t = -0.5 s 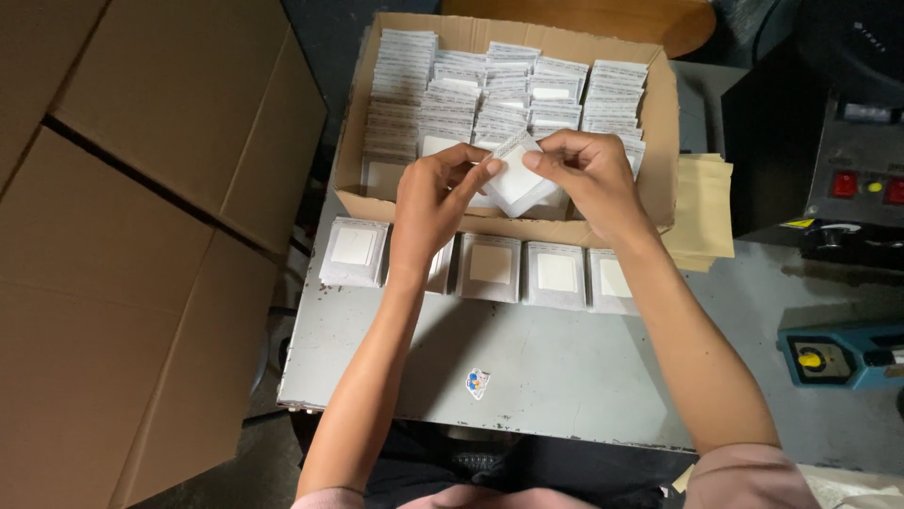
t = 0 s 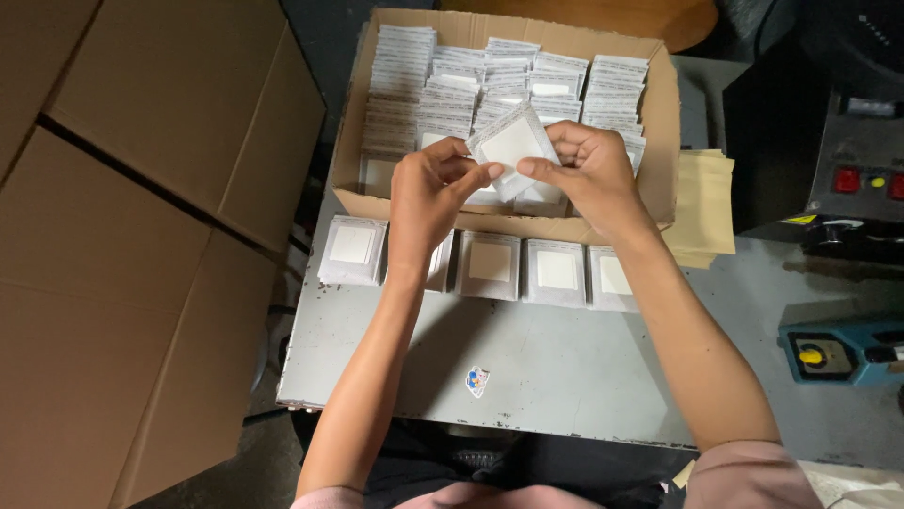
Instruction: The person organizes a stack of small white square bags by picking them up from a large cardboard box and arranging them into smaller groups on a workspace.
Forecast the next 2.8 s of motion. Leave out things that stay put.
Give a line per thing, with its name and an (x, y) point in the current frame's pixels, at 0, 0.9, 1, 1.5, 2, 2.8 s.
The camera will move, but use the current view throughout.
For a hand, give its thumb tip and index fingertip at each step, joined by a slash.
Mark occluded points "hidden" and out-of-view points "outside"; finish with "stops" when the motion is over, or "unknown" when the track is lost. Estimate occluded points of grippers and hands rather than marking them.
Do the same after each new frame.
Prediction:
small stack of white square bags: (514, 150) (522, 117) (513, 127) (528, 124) (513, 143) (515, 186)
left hand: (498, 173)/(479, 165) (502, 183)/(488, 136) (505, 184)/(490, 137) (489, 180)/(492, 133) (500, 161)/(490, 157) (501, 179)/(490, 185)
right hand: (512, 164)/(523, 148) (525, 148)/(531, 114) (516, 161)/(522, 122) (534, 143)/(539, 108) (525, 154)/(530, 144) (521, 150)/(526, 147)

